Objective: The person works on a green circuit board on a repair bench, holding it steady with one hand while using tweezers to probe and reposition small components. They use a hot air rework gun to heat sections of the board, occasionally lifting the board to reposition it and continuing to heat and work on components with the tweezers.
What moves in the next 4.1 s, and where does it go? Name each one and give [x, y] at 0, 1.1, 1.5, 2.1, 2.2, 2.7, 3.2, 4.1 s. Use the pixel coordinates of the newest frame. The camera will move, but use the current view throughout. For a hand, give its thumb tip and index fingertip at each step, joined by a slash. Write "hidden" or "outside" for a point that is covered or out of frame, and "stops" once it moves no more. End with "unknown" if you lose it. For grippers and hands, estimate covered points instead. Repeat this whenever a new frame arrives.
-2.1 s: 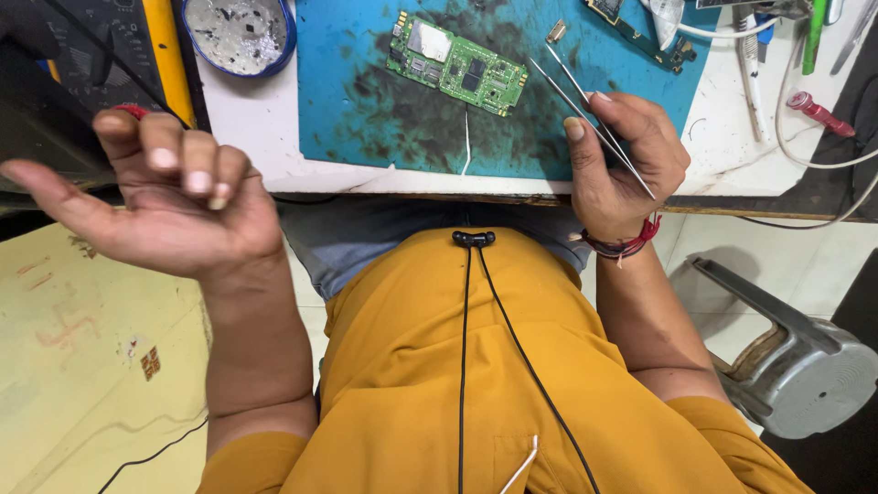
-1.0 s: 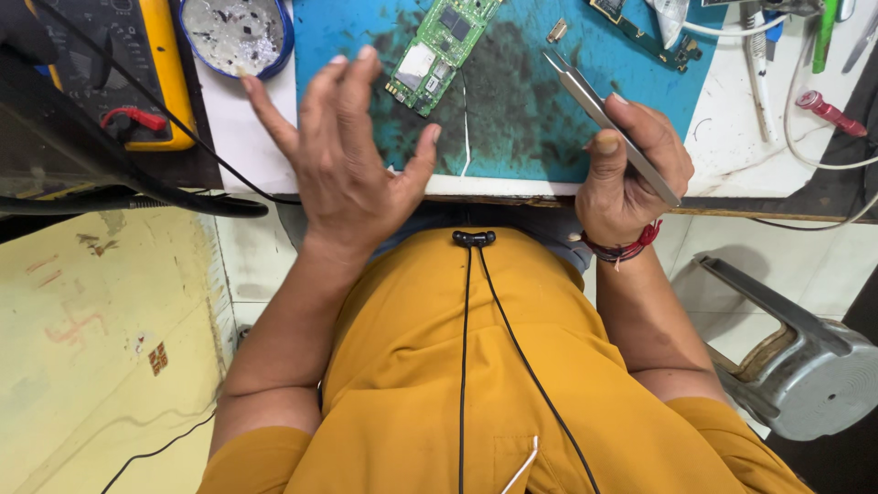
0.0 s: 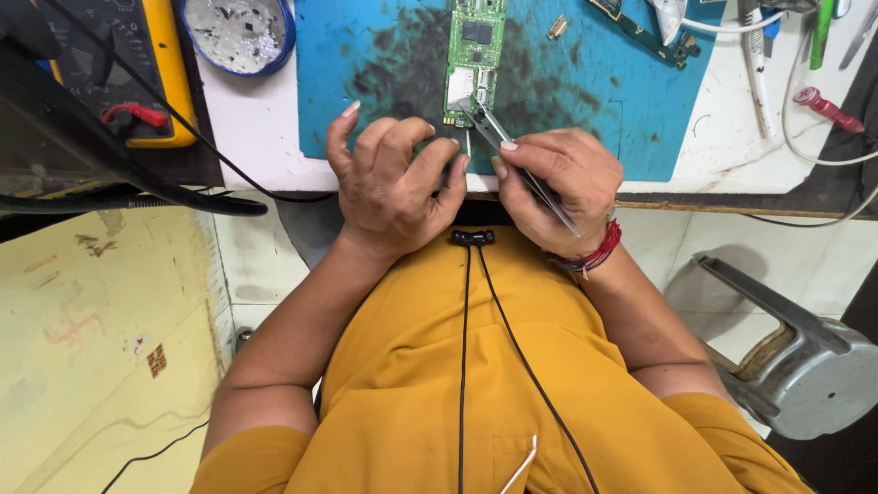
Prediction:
green circuit board: [475, 58] [475, 58] [457, 39] [453, 33] stops
metal tweezers: [521, 167] [550, 133] [507, 67] [535, 73] [538, 75] [559, 74] [597, 79] [555, 160]
left hand: [461, 154]/[447, 145] [447, 156]/[414, 128] [419, 157]/[369, 128] [424, 159]/[389, 130] [425, 159]/[391, 132] [429, 161]/[397, 138] [440, 163]/[422, 146] [61, 158]/[120, 129]
right hand: [507, 162]/[509, 148] [527, 138]/[528, 118] [455, 118]/[486, 64] [482, 106]/[516, 68] [488, 102]/[518, 71] [520, 79]/[545, 49] [576, 65]/[601, 19] [535, 152]/[547, 135]

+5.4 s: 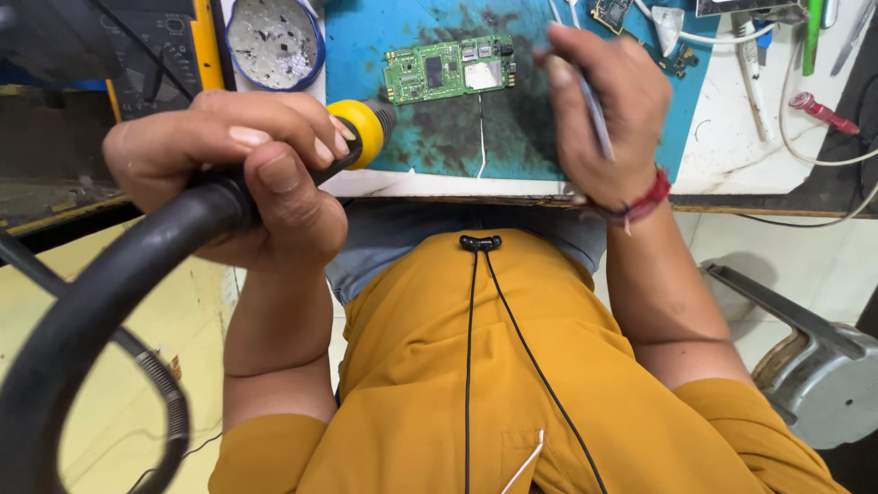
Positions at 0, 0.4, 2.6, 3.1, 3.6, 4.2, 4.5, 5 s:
metal tweezers: [586, 82] [580, 152] [512, 126] [508, 126] [507, 125] [504, 126] [526, 114] [525, 111]
black and yellow hot air gun: [299, 156] [271, 183] hidden hidden hidden [374, 57] stops
left hand: [280, 168]/[222, 133] [244, 174]/[226, 177] unknown
right hand: [553, 68]/[554, 40] [553, 129]/[560, 109] [500, 120]/[492, 101] [494, 121]/[489, 100] [487, 126]/[490, 99] [485, 123]/[483, 101] [506, 110]/[502, 90] [509, 108]/[500, 92]

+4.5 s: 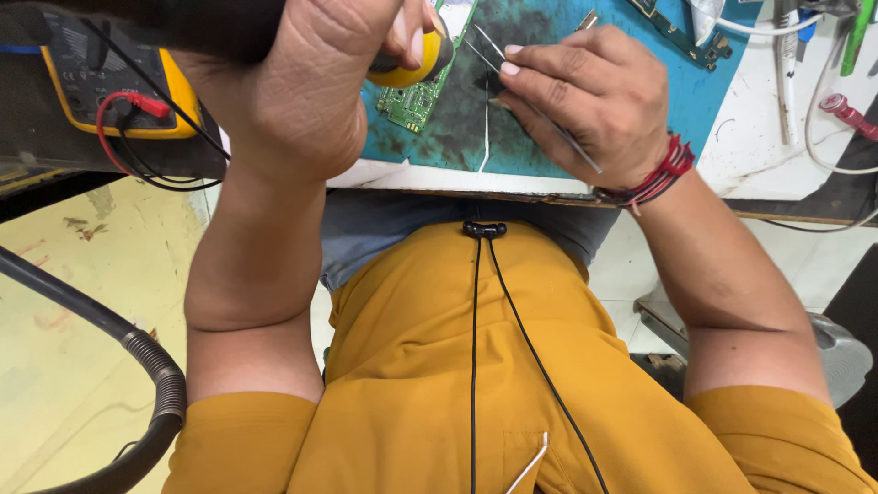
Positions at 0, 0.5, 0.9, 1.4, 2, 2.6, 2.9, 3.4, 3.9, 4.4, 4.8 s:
black and yellow hot air gun: [370, 47] [373, 43] [367, 42] [360, 39] [356, 37] [355, 35] [349, 34] [344, 31] stops
left hand: outside/[399, 24] outside/[387, 28] outside/[382, 24] outside/[362, 28] outside/[359, 22] outside/[360, 22] outside/[351, 20] outside/[354, 8] outside/[354, 22] stops
right hand: [511, 93]/[510, 72] [514, 91]/[507, 74] [512, 86]/[507, 70] [501, 96]/[502, 71] [497, 101]/[496, 69] [494, 101]/[497, 69] [493, 102]/[497, 68] [493, 101]/[502, 69] [495, 99]/[497, 75] stops

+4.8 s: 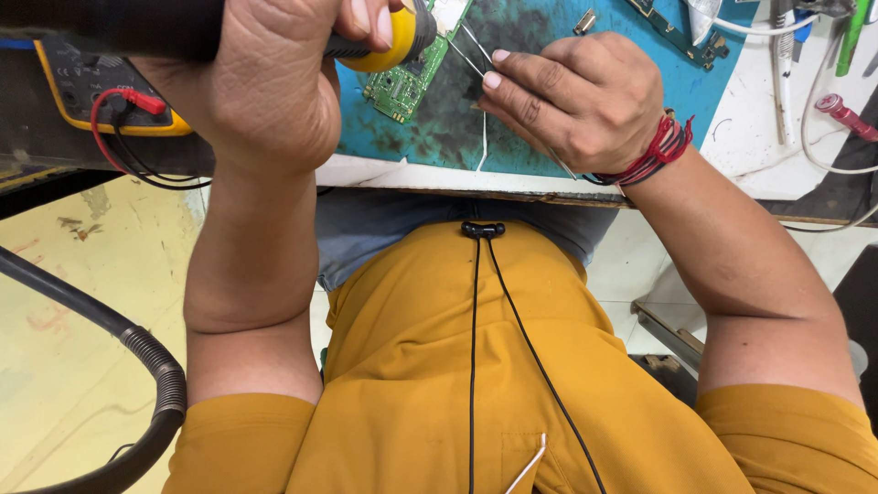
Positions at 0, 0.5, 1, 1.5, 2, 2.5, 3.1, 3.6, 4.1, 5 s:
green circuit board: [413, 70] [413, 70] [413, 70] [413, 70] [413, 70] [413, 70] [413, 70] [463, 67] stops
metal tweezers: [517, 104] [515, 103] [515, 101] [534, 92] [583, 80] [582, 64] [550, 89] [579, 123] [542, 128] [542, 131]
black and yellow hot air gun: [340, 33] [340, 32] [335, 29] [285, 41] [154, 115] [86, 98] [25, 84] stops
left hand: outside/[345, 17] outside/[340, 10] outside/[331, 4] [144, 51]/[325, 49] outside/[93, 137] outside [240, 127]/[261, 88] [464, 138]/[433, 81] [476, 139]/[428, 95] [461, 137]/[425, 77]
right hand: [491, 95]/[489, 77] [488, 98]/[490, 79] [486, 98]/[495, 72] [513, 74]/[515, 61] [545, 61]/[570, 42] [554, 49]/[574, 29] [523, 78]/[533, 57] [544, 108]/[570, 88] [520, 121]/[519, 101] [523, 121]/[517, 106]

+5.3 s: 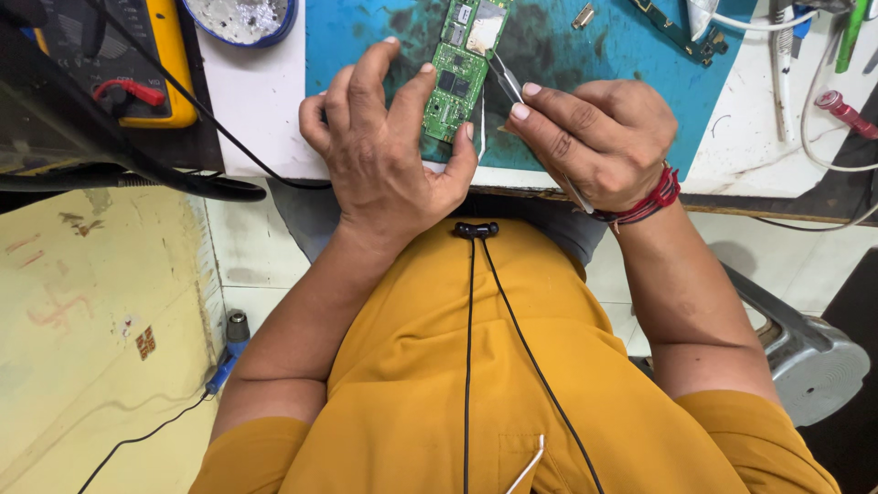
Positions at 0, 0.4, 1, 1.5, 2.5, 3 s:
left hand: [460, 133]/[428, 76] [465, 129]/[426, 70] [473, 131]/[410, 52] [465, 134]/[413, 58] [463, 129]/[405, 58] [459, 125]/[403, 52]
right hand: [526, 120]/[517, 111] [524, 111]/[512, 109] [523, 120]/[535, 104] [527, 119]/[524, 100] stops

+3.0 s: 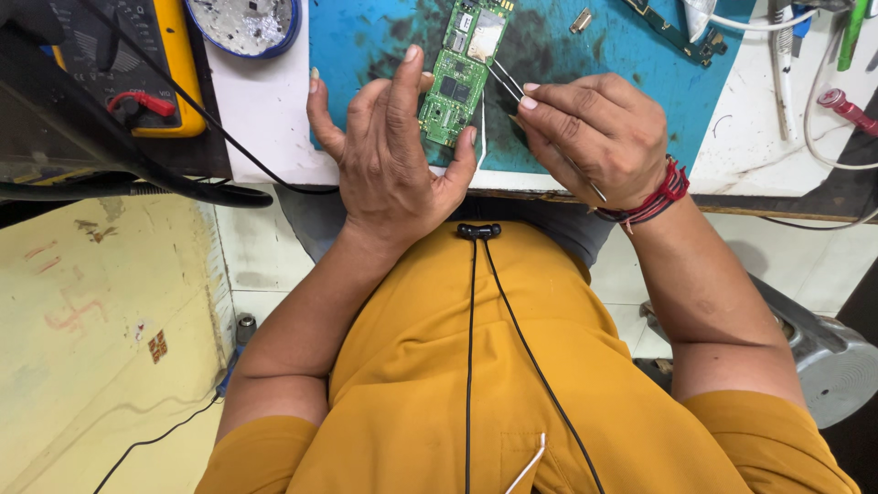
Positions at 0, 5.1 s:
metal tweezers: [546, 130] [540, 111]
left hand: [461, 128]/[405, 58] outside

